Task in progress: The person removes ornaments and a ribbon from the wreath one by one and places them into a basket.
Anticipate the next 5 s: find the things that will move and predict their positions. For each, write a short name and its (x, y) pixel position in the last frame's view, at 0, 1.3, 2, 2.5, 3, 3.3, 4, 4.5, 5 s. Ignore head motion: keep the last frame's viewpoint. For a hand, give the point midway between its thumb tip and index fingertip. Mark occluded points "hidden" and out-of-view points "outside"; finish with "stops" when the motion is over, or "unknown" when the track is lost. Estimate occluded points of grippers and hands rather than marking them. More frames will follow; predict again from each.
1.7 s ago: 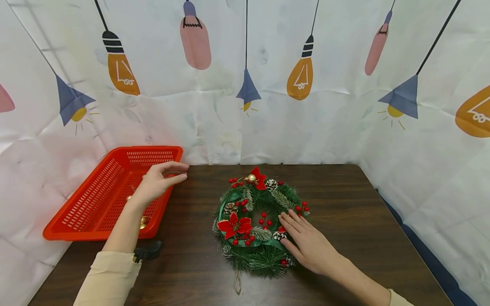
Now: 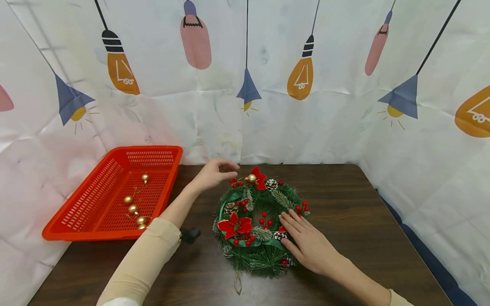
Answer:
small gold ball ornament: (252, 178) (252, 177) (252, 177) (249, 171) (244, 170) (240, 169) (232, 170) (225, 171) (217, 170)
left hand: (230, 173) (246, 177) (246, 178) (243, 172) (239, 170) (234, 169) (226, 171) (219, 170) (210, 169)

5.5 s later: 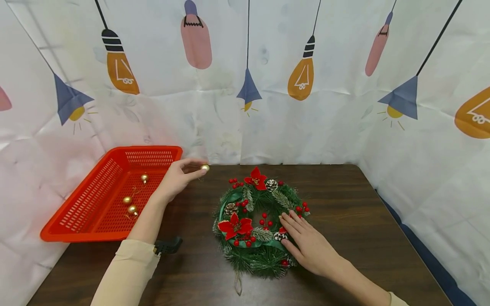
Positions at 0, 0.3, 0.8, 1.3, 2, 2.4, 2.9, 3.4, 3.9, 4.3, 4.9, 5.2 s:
small gold ball ornament: (205, 168) (194, 167) (182, 165) (173, 163) (159, 170) (152, 172) (165, 203) stops
left hand: (198, 168) (186, 166) (173, 164) (160, 164) (145, 170) (138, 173) (137, 174) (150, 176) (167, 182) (179, 189) (196, 206) (204, 212)

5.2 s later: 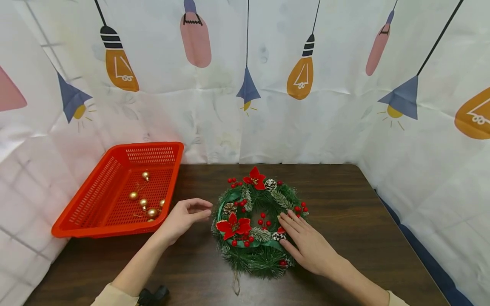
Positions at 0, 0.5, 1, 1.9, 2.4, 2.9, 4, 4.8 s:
green ribbon: (220, 217) (220, 217) (221, 217) (218, 218) (216, 222) (210, 216) (172, 187) (136, 160)
left hand: (203, 212) (211, 214) (213, 216) (209, 216) (203, 210) (187, 195) (128, 152) (74, 113)

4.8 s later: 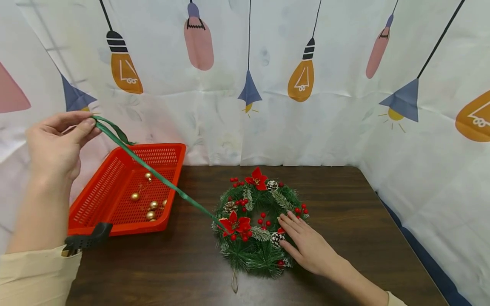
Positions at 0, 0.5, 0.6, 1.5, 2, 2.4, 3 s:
green ribbon: (139, 160) (125, 145) (121, 139) (104, 128) (115, 140) (117, 155) (134, 203)
left hand: (80, 113) (57, 85) (50, 77) (36, 60) (68, 94) (80, 113) (104, 131)

